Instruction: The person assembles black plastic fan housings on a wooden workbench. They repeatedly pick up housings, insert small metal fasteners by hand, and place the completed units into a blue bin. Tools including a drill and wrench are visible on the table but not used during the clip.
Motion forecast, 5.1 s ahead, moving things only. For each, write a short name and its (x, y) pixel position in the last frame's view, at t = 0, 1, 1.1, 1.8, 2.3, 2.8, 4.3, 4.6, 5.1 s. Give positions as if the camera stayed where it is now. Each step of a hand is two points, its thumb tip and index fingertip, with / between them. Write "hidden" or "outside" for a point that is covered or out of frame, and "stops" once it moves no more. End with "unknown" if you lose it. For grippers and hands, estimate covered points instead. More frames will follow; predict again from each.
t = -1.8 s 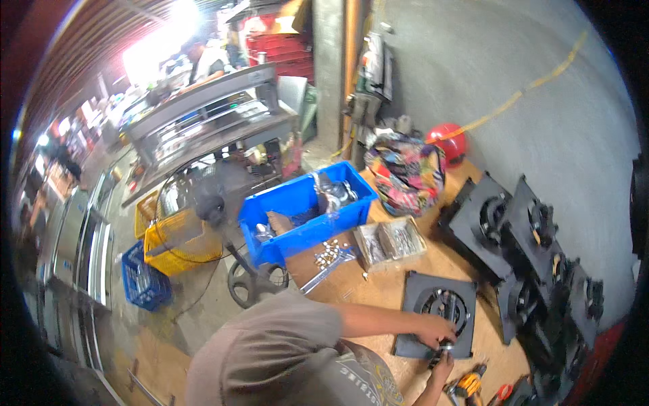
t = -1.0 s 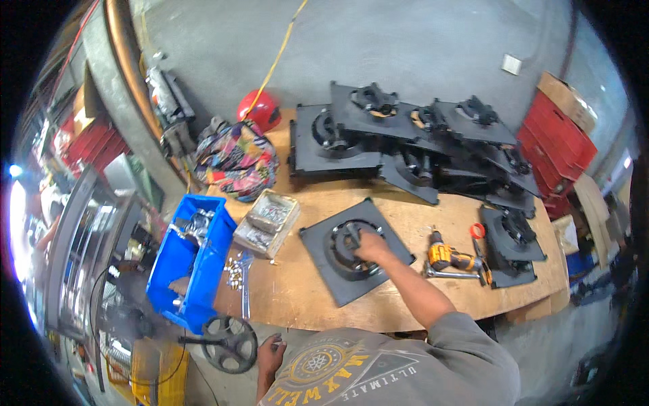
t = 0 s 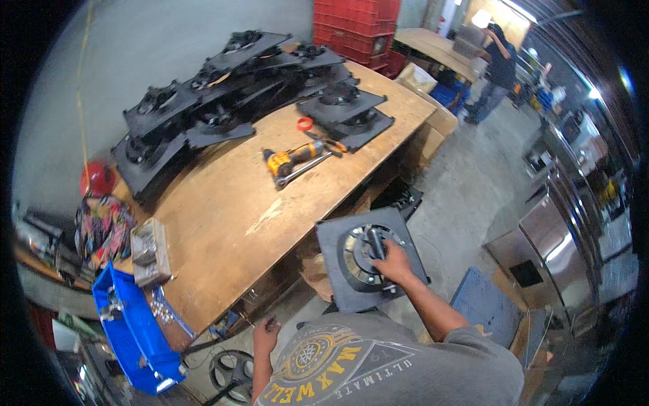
black square housing with ring and tube: (371, 258) (389, 226) (386, 226) (381, 223) (381, 223) hidden hidden hidden hidden
black square housing with ring and tube: (341, 101) (341, 101) (341, 101) (341, 101) (337, 107) (339, 103) (212, 223) stops
small brass fitting with white tape: hidden hidden hidden hidden hidden hidden (188, 275) (186, 267) (176, 266)
left hand: (280, 325)/(273, 319) (349, 194)/(356, 172) (349, 195)/(355, 173) (369, 186)/(370, 170) (341, 213)/(339, 203) (356, 371)/(355, 375) (193, 275)/(186, 274) (183, 269)/(183, 270) (144, 337)/(142, 334)
right hand: (370, 262)/(380, 246) (382, 231)/(380, 228) (379, 230)/(378, 228) (395, 235)/(395, 235) (346, 93)/(349, 86) (342, 87)/(337, 83) (215, 231)/(210, 221) (192, 270)/(186, 266) (178, 271)/(174, 265)

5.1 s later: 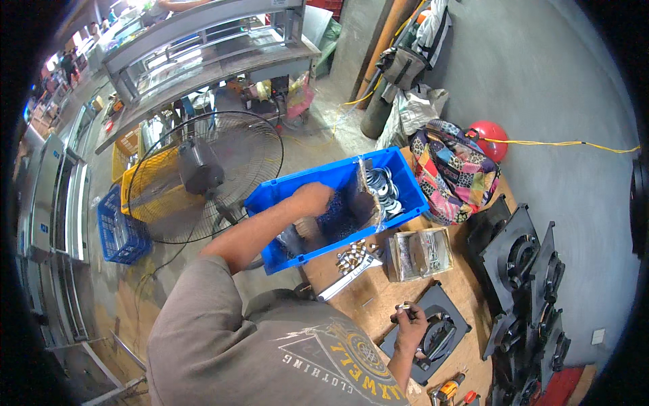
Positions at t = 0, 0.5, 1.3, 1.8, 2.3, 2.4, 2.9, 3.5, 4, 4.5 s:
small brass fitting with white tape: (404, 308) (402, 309) (378, 300) (383, 264) (404, 301) (410, 313) (421, 355) (413, 372) (401, 358) (424, 360)
round silver metal disc: hidden hidden hidden hidden hidden hidden hidden (421, 358) (415, 357) (439, 348)
left hand: (325, 208)/(328, 201) (320, 222)/(329, 214) (329, 220)/(329, 215) (378, 260)/(386, 246) (388, 195)/(392, 188) (379, 192)/(382, 186) (387, 167)/(386, 158) (408, 357)/(416, 360) (404, 353)/(412, 358) (424, 349)/(430, 352)
right hand: (399, 309)/(405, 303) (393, 309)/(400, 305) (371, 300)/(377, 296) (376, 270)/(392, 255) (399, 304)/(406, 295) (404, 314)/(411, 306) (418, 357)/(425, 352) (411, 373)/(416, 368) (400, 359)/(400, 353) (423, 359)/(426, 355)

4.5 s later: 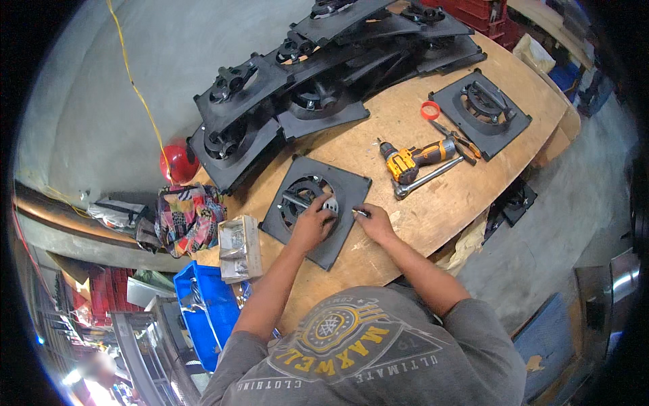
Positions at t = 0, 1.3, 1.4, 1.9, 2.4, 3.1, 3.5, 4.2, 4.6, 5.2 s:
black square housing with ring and tube: (314, 209) (314, 208) (314, 208) (313, 208) (313, 208) (314, 207) (314, 207) (314, 207) (313, 207) (300, 200)
small brass fitting with white tape: (359, 212) (336, 218) (336, 217) (337, 215) (337, 217) (340, 217) (342, 218) (344, 219) (348, 221) (347, 223)
round silver metal disc: (330, 207) (329, 212) (329, 212) (330, 214) (330, 213) (331, 213) (331, 213) (331, 214) (333, 214) (308, 226)
left hand: (330, 228)/(333, 220) (324, 227)/(333, 201) (325, 228)/(333, 202) (329, 230)/(332, 203) (328, 228)/(334, 203) (332, 227)/(333, 204) (332, 227)/(333, 205) (334, 228)/(334, 205) (336, 229)/(335, 204) (326, 227)/(324, 217)
right hand: (354, 217)/(354, 210) (337, 221)/(337, 216) (337, 221)/(337, 216) (339, 223)/(338, 217) (339, 222)/(339, 218) (337, 220)/(340, 215) (338, 222)/(340, 217) (341, 223)/(342, 217) (348, 223)/(347, 217) (344, 231)/(345, 220)

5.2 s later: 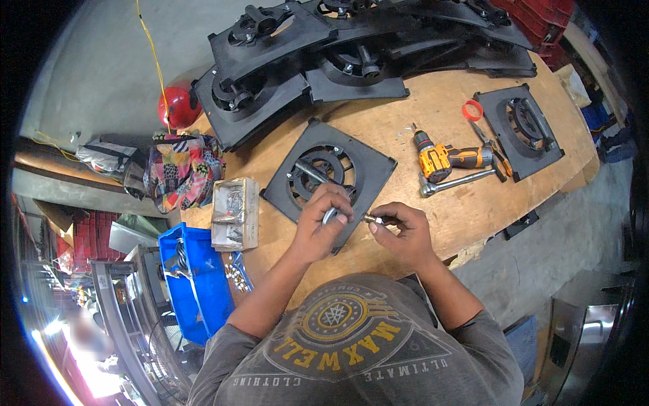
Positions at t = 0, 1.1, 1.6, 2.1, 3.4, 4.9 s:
small brass fitting with white tape: (374, 219) (375, 231) (370, 231) (361, 239) (356, 246) (297, 255)
round silver metal disc: (330, 215) (310, 246) (311, 244) (312, 247) (311, 248) (184, 279)
left hand: (352, 222)/(351, 209) (339, 248)/(334, 231) (341, 244)/(333, 229) (343, 249)/(333, 232) (334, 252)/(333, 247) (189, 274)/(185, 273)
right hand: (370, 228)/(372, 215) (368, 241)/(370, 226) (362, 243)/(362, 223) (353, 250)/(350, 231) (349, 255)/(348, 240) (293, 261)/(292, 248)

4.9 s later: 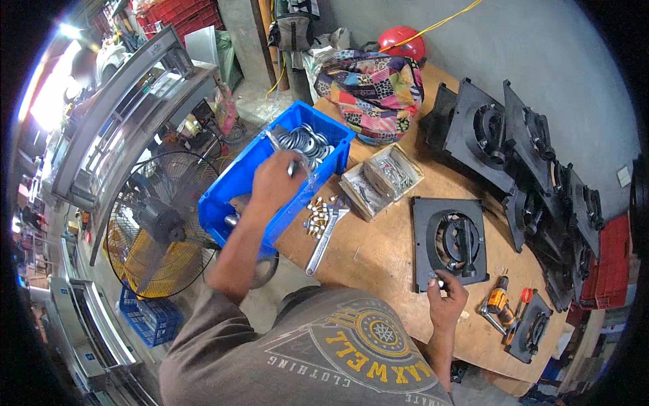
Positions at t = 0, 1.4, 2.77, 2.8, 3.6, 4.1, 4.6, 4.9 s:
small brass fitting with white tape: (438, 281) (435, 290) (448, 272) (448, 273) (454, 268) (454, 273) (452, 271) (447, 270)
round silver metal disc: (293, 168) (419, 275) (454, 265) stops
left hand: (307, 173)/(301, 165) (427, 286)/(432, 274) (446, 270)/(462, 266) stops
right hand: (431, 282)/(437, 273) (436, 289)/(438, 287) (447, 271)/(451, 269) (447, 270)/(453, 269) (459, 268)/(447, 273) (455, 277)/(455, 275) (456, 273)/(453, 271) (446, 273)/(444, 272)

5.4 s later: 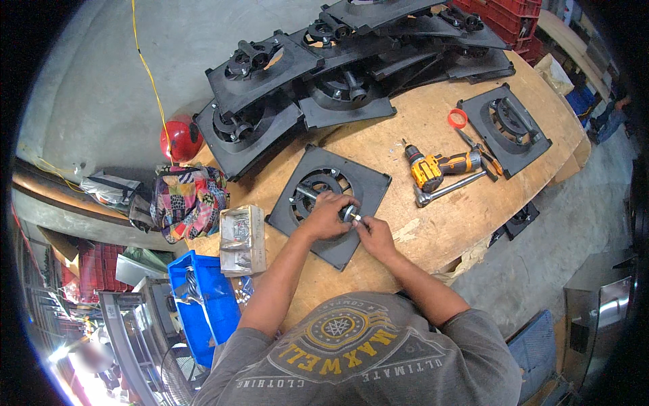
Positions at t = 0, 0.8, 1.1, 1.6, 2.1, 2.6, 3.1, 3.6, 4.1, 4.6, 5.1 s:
right hand: (354, 224)/(358, 225) (358, 218)/(359, 222) (367, 215)/(363, 220) (362, 212)/(359, 217) (358, 221)/(357, 227) (356, 227)/(360, 226) (370, 224)/(373, 216) (361, 224)/(361, 215) (362, 214)/(359, 218) (363, 224)/(363, 212) (360, 217)/(362, 217)

